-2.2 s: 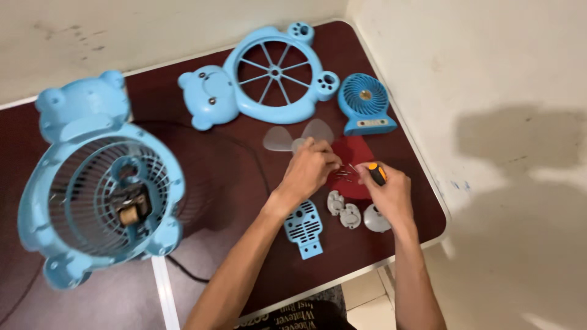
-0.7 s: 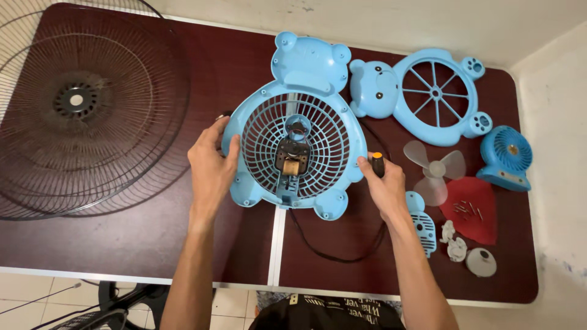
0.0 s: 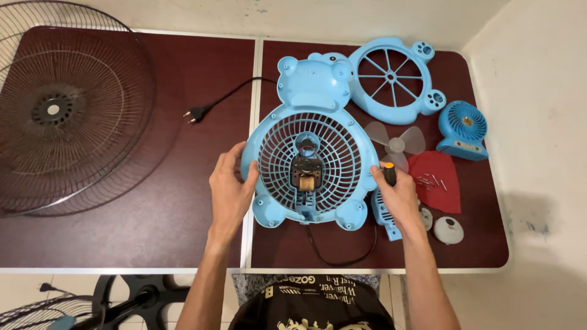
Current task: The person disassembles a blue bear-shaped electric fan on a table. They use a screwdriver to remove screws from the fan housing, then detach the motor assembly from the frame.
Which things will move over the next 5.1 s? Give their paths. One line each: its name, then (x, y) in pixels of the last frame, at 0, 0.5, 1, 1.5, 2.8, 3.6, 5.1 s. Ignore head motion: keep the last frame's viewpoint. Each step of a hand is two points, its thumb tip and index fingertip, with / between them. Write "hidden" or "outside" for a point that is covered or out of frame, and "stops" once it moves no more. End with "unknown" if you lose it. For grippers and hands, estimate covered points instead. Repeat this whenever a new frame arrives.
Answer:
orange and black screwdriver: (389, 174) (404, 163) (349, 143) (334, 148) (336, 149) (333, 151) (340, 146)
left hand: (255, 162)/(245, 143) (260, 161)/(245, 141) (302, 156)/(310, 144) (302, 163)/(307, 151) (302, 160)/(310, 149) (328, 152)/(333, 137) (341, 148)/(346, 133)
right hand: (373, 169)/(374, 165) (387, 158)/(390, 149) (354, 135)/(345, 129) (332, 150)/(336, 137) (331, 152)/(337, 138) (328, 157)/(337, 146) (331, 152)/(343, 149)

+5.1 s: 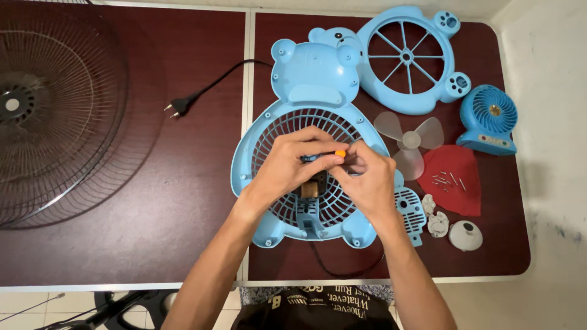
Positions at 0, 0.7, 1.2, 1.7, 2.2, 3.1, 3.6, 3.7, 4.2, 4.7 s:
left hand: (339, 162)/(346, 144) (340, 160)/(330, 148) (332, 165)/(346, 150) (346, 174)/(341, 151) (342, 175)/(336, 155) (337, 167)/(339, 150) (338, 174)/(337, 155) (342, 178)/(338, 157) (338, 173)/(334, 152) (333, 171)/(332, 150)
right hand: (328, 160)/(342, 157) (333, 162)/(331, 138) (330, 166)/(349, 129) (333, 167)/(353, 131) (326, 169)/(352, 131) (322, 177)/(348, 135) (325, 175)/(349, 134) (325, 172)/(350, 136) (325, 173)/(342, 149) (336, 173)/(342, 145)

